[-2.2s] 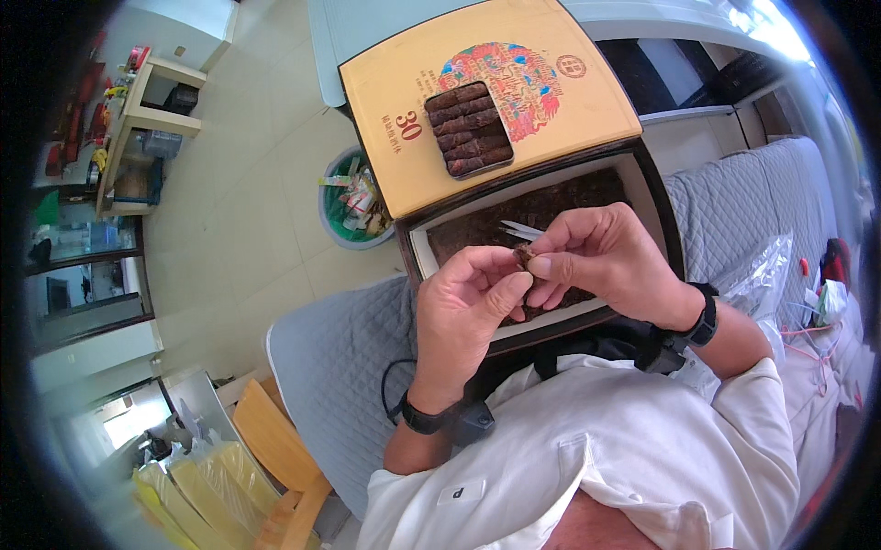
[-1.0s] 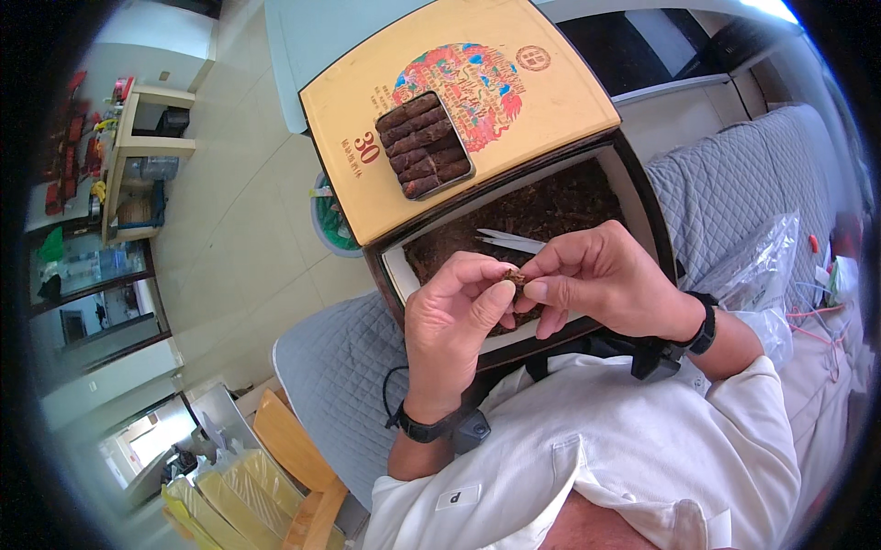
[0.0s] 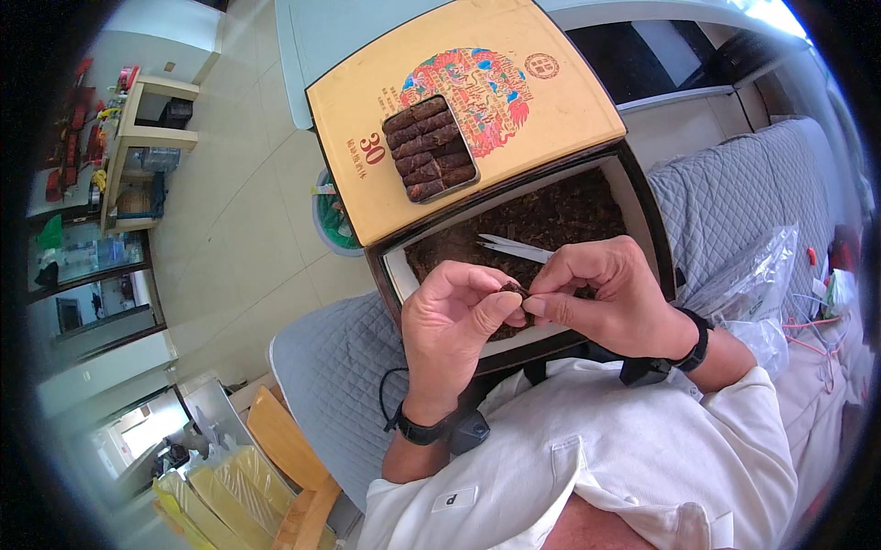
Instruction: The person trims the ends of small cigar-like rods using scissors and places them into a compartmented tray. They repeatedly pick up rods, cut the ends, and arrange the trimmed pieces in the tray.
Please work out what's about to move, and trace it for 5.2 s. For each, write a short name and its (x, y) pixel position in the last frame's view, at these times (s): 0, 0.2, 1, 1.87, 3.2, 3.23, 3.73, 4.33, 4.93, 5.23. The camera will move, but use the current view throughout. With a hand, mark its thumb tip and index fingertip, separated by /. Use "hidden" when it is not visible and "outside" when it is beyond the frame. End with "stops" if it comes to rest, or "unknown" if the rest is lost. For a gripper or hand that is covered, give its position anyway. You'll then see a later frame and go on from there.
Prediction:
brown tobacco leaf piece: (515, 290) (518, 285) (524, 303) (513, 284) (522, 285) (522, 286) (517, 274) (518, 270) (519, 281) (519, 281)
left hand: (511, 296)/(494, 285) (515, 291)/(494, 284) (514, 305)/(508, 291) (507, 291)/(501, 268) (508, 297)/(499, 267) (505, 297)/(495, 266) (516, 289)/(511, 267) (510, 286)/(505, 273) (520, 297)/(519, 269) (515, 291)/(511, 273)
right hand: (535, 304)/(543, 309) (540, 301)/(549, 301) (534, 318)/(524, 298) (534, 291)/(525, 277) (528, 298)/(528, 279) (530, 297)/(529, 279) (536, 285)/(525, 256) (536, 277)/(531, 251) (540, 283)/(553, 276) (537, 281)/(550, 273)

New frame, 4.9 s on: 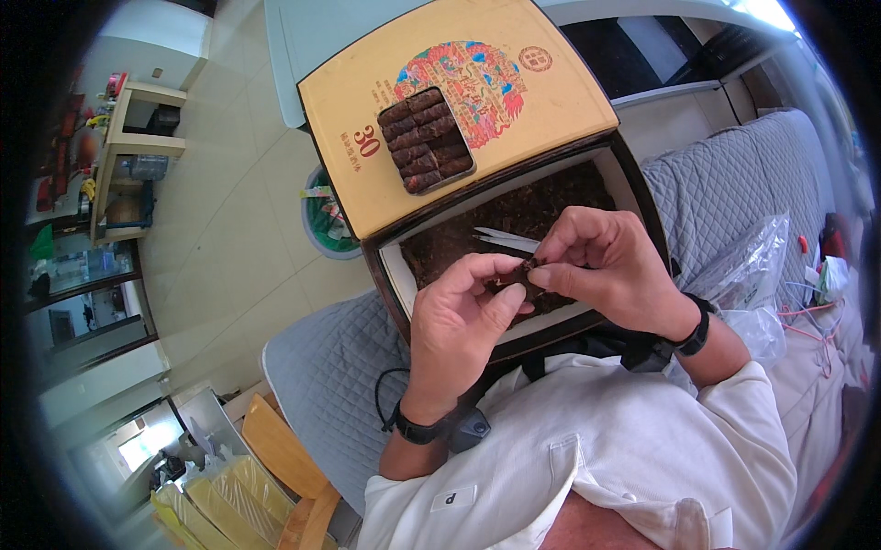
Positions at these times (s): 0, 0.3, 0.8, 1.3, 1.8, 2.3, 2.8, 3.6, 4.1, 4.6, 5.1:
brown tobacco leaf piece: (518, 275) (518, 275) (527, 275) (525, 286) (533, 281) (539, 281) (539, 279) (538, 283) (534, 289) (526, 284) (522, 279)
left hand: (519, 290)/(517, 262) (513, 285)/(509, 267) (511, 292)/(510, 273) (518, 292)/(514, 275) (529, 306)/(518, 272) (528, 311)/(514, 274) (528, 311)/(516, 279) (526, 304)/(522, 289) (524, 319)/(516, 306) (538, 308)/(529, 276) (521, 302)/(517, 298)
right hand: (539, 276)/(551, 268) (537, 273)/(549, 265) (545, 261)/(540, 232) (532, 294)/(526, 258) (536, 273)/(545, 279) (546, 255)/(545, 267) (552, 251)/(545, 248) (537, 279)/(567, 287) (540, 298)/(550, 294) (540, 293)/(559, 304) (537, 309)/(556, 309)

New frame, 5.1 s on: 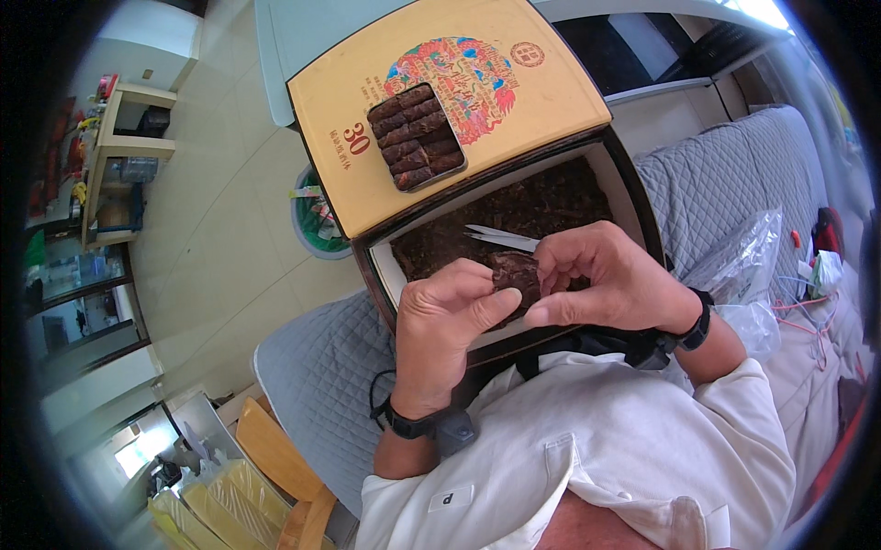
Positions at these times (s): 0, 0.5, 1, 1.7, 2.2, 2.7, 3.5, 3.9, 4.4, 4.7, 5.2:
brown tobacco leaf piece: (515, 276) (512, 274) (513, 295) (507, 292) (523, 300) (527, 297) (505, 300) (506, 300) (499, 302) (447, 308) (417, 294)
left hand: (514, 300)/(510, 296) (519, 289)/(519, 271) (492, 280)/(485, 266) (478, 272)/(476, 264) (488, 316)/(497, 296) (498, 303)/(491, 291) (504, 297)/(503, 280) (494, 310)/(492, 308) (493, 314)/(498, 287) (440, 309)/(446, 293) (410, 293)/(408, 281)
right hand: (531, 307)/(550, 307) (532, 308)/(557, 303) (534, 322)/(566, 308) (519, 309)/(535, 316) (538, 312)/(535, 313) (521, 333)/(519, 295) (517, 311)/(525, 313) (520, 309)/(528, 310) (510, 312)/(520, 319) (535, 322)/(519, 284) (552, 256)/(552, 250)

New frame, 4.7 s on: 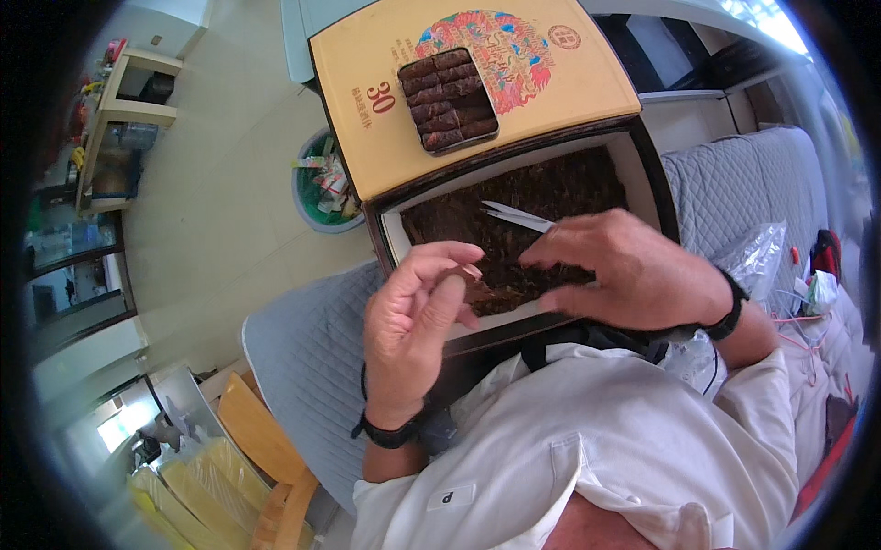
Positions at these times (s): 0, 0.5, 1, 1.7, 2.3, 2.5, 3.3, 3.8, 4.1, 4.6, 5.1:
brown tobacco leaf piece: (465, 282) (435, 265) (446, 268) (499, 291) (516, 297) (515, 298) (516, 317) (535, 313) (536, 316) (532, 281) (536, 271)
left hand: (458, 282)/(465, 266) (426, 263)/(425, 250) (433, 262)/(436, 250) (495, 273)/(499, 260) (514, 275)/(513, 275) (510, 276)/(509, 277) (513, 295)/(510, 292) (524, 307)/(520, 305) (519, 298)/(526, 303) (545, 286)/(545, 264) (528, 287)/(525, 282)
right hand: (556, 304)/(541, 264) (568, 241)/(568, 235) (550, 247)/(545, 230) (538, 261)/(547, 269) (545, 268)/(550, 277) (543, 272)/(543, 272) (562, 271)/(537, 259) (562, 283)/(546, 270) (557, 303)/(547, 284) (548, 273)/(553, 265) (552, 248)/(555, 249)

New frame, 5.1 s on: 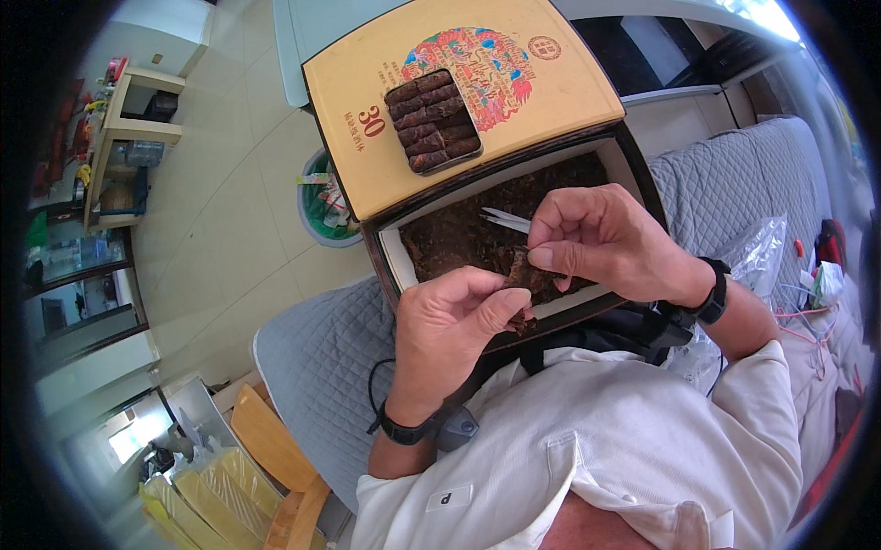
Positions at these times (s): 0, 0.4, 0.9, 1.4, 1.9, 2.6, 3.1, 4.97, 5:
left hand: (518, 296)/(515, 291) (511, 291)/(517, 288) (510, 292)/(513, 294) (517, 296)/(517, 300) (516, 297)/(517, 299) (504, 270)/(499, 268) (498, 267)/(495, 261) (522, 279)/(523, 269) (522, 279)/(523, 264)
right hand: (538, 258)/(541, 258) (537, 243)/(536, 242) (535, 233)/(523, 229) (533, 237)/(528, 246) (535, 241)/(531, 242) (530, 300)/(523, 270) (542, 304)/(533, 279) (530, 272)/(535, 265) (530, 269)/(534, 263)

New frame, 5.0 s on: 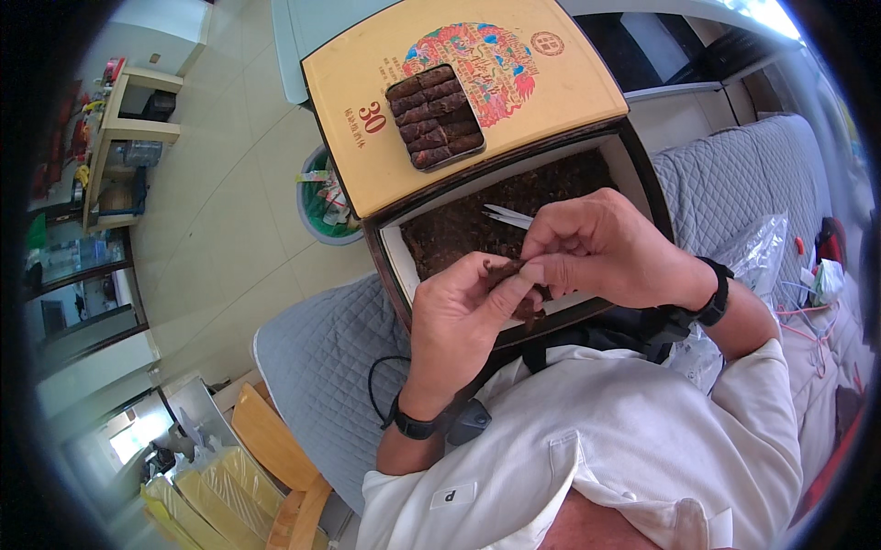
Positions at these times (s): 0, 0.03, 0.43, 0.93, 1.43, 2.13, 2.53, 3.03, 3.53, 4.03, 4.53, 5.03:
brown tobacco leaf piece: (518, 282) (518, 278) (526, 268) (520, 282) (521, 281) (515, 272) (516, 272) (511, 264) (500, 267) (453, 254) (457, 262) (476, 262)
left hand: (526, 277)/(526, 266) (526, 277)/(526, 261) (510, 282)/(486, 211) (499, 281)/(492, 231) (505, 274)/(494, 248) (525, 279)/(521, 245) (523, 283)/(524, 253) (511, 276)/(511, 253) (500, 273)/(500, 260) (443, 259)/(440, 245) (445, 268)/(442, 252) (463, 269)/(464, 254)
right hand: (535, 269)/(539, 262) (535, 266)/(538, 260) (549, 254)/(548, 255) (544, 279)/(537, 257) (540, 272)/(546, 261) (543, 272)/(552, 261) (546, 273)/(549, 262) (542, 271)/(547, 261) (537, 271)/(541, 268) (537, 240)/(534, 231) (526, 262)/(513, 252) (539, 225)/(518, 203)

